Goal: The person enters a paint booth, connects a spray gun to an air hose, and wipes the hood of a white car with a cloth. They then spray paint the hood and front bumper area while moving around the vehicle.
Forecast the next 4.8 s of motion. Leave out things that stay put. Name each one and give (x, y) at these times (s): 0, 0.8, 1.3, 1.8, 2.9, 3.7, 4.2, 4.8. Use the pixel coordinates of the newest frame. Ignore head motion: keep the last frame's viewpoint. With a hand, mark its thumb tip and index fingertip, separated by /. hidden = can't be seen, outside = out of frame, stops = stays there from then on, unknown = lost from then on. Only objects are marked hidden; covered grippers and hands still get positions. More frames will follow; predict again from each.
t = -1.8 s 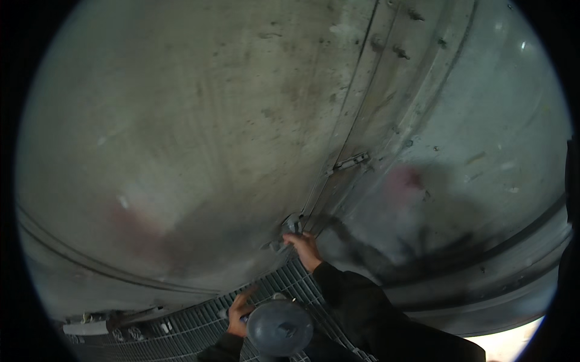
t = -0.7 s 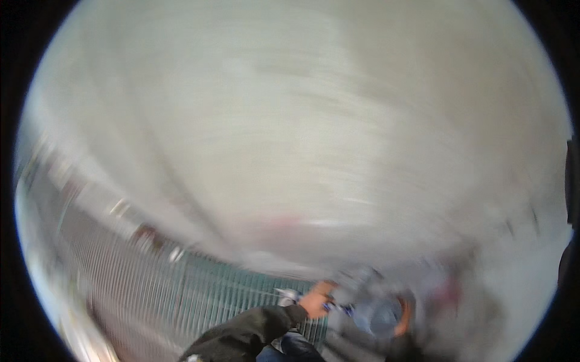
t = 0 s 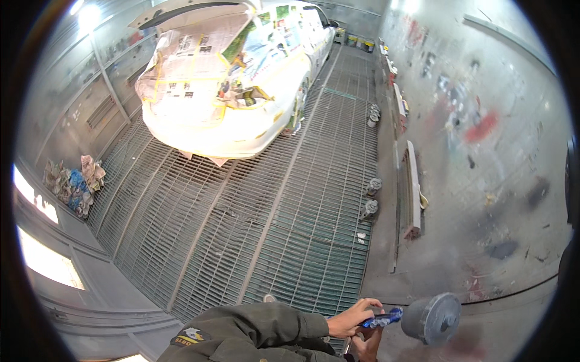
blue spray gun with grey cup: (410, 319) (234, 163) (174, 139) (145, 128) (121, 112) (142, 91) (150, 91) (154, 102)
grey air hose: hidden (139, 121) (139, 121) (139, 121) (139, 121) (139, 121) (139, 121) (164, 120)
left hand: (367, 330)/(370, 322) (198, 226)/(194, 206) (166, 260)/(168, 260) (124, 223)/(126, 225) (99, 159)/(98, 159) (118, 108)/(119, 108) (137, 101)/(137, 102) (159, 112)/(159, 112)
right hand: (354, 332)/(364, 318) (211, 182)/(215, 184) (171, 158)/(171, 151) (141, 142)/(142, 139) (118, 114)/(120, 113) (139, 93)/(142, 93) (143, 96)/(145, 97) (149, 108)/(150, 109)

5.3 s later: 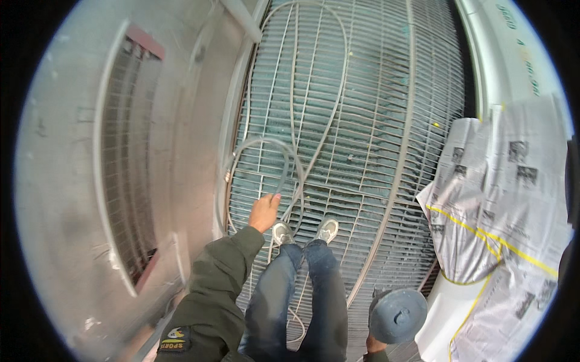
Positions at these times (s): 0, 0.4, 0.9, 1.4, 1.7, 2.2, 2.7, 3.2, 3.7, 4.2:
blue spray gun with grey cup: (396, 316) (405, 345) outside outside outside outside outside outside outside outside
grey air hose: (283, 176) (280, 249) (120, 254) outside outside outside outside outside outside outside
left hand: (280, 195)/(275, 202) (261, 312)/(242, 307) outside outside outside outside outside outside outside outside
right hand: (370, 322)/(377, 316) (371, 354)/(385, 350) outside outside outside outside outside outside outside outside

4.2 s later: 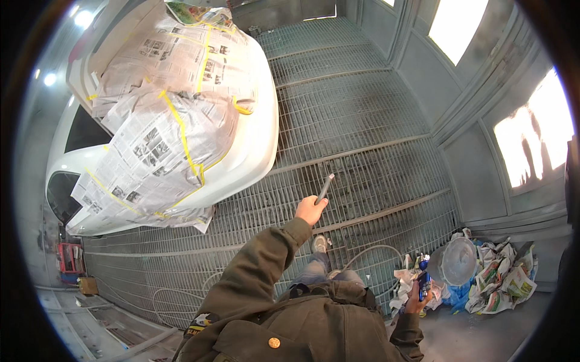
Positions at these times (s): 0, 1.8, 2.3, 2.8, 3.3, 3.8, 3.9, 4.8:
blue spray gun with grey cup: (446, 265) hidden hidden (470, 64) (498, 126) (491, 142) (493, 141) (514, 91)
grey air hose: (320, 197) outside (270, 361) (259, 357) (249, 309) (248, 312) (250, 306) (349, 250)
left hand: (324, 201)/(316, 211) (438, 221)/(436, 215) (432, 226)/(415, 222) (421, 224)/(411, 218) (437, 226)/(431, 226) (445, 237)/(431, 247) (447, 237)/(435, 240) (306, 278)/(297, 282)

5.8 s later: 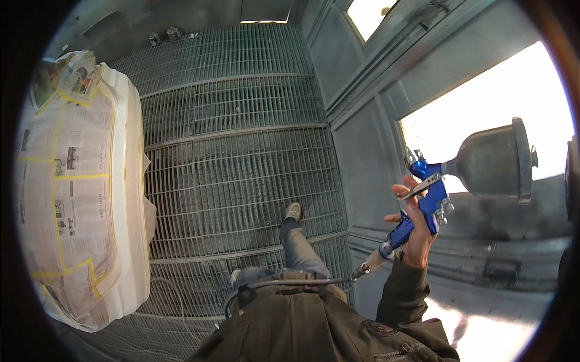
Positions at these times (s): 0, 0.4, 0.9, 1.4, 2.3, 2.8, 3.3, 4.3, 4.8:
blue spray gun with grey cup: (453, 176) (420, 53) outside outside outside hidden outside outside outside
grey air hose: (267, 283) (284, 240) (263, 180) (232, 66) (213, 9) (265, 3) outside outside outside
left hand: (223, 314)/(222, 319) (256, 255)/(254, 261) (270, 188)/(271, 194) (220, 64)/(231, 68) (204, 5)/(211, 7) outside/(261, 2) outside outside outside
right hand: (412, 205)/(419, 177) (404, 73)/(402, 60) outside outside outside unknown

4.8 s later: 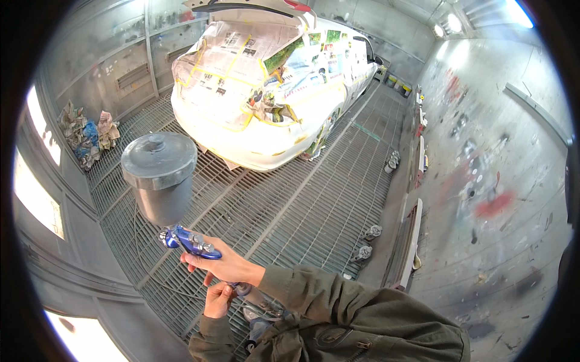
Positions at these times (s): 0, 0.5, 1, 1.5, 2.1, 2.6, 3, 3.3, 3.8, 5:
blue spray gun with grey cup: (170, 213) (189, 203) (186, 205) (161, 211) (167, 207) (190, 207) (184, 228) (181, 229) (188, 200) (162, 235)
grey air hose: (186, 291) (167, 303) (167, 305) (166, 280) (171, 277) (133, 292) stops
left hand: (224, 287)/(236, 285) (239, 282)/(243, 277) (237, 281)/(242, 276) (224, 285)/(223, 281) (222, 281)/(225, 278) (202, 250)/(200, 231) (207, 254)/(211, 242) (208, 255)/(209, 245) (228, 279)/(220, 272) (158, 248)/(168, 246)
right hand: (185, 257)/(180, 229) (193, 247)/(190, 244) (191, 247)/(189, 244) (179, 253)/(176, 220) (186, 253)/(179, 224) (203, 253)/(196, 246) (204, 266)/(200, 260) (201, 269)/(196, 261) (196, 242)/(192, 240) (184, 271)/(177, 245)

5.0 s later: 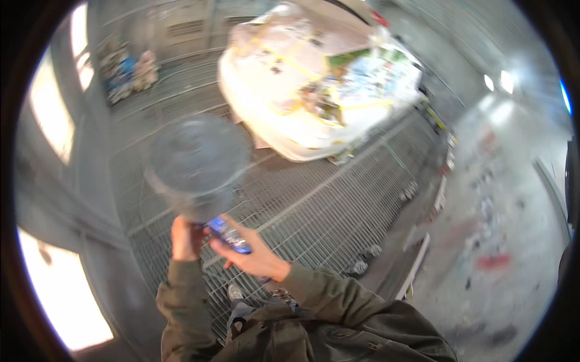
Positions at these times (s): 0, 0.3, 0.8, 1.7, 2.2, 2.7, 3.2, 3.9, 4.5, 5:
blue spray gun with grey cup: (205, 195) (193, 190) (176, 196) (235, 182) (241, 181) (237, 187) (220, 189) (217, 184) (203, 178) (202, 182)
left hand: (191, 207)/(202, 207) (179, 205)/(194, 205) (168, 213)/(186, 216) (261, 270)/(264, 265) (266, 276)/(266, 261) (275, 279)/(268, 263) (268, 278)/(259, 266) (262, 279)/(254, 261) (257, 277)/(248, 265) (261, 279)/(251, 269)
right hand: (223, 241)/(221, 211) (218, 243)/(217, 210) (206, 248)/(204, 216) (228, 222)/(224, 223) (227, 222)/(229, 232) (249, 231)/(257, 223) (244, 226)/(255, 221) (241, 222)/(252, 224) (234, 226)/(247, 226) (238, 231)/(249, 228)

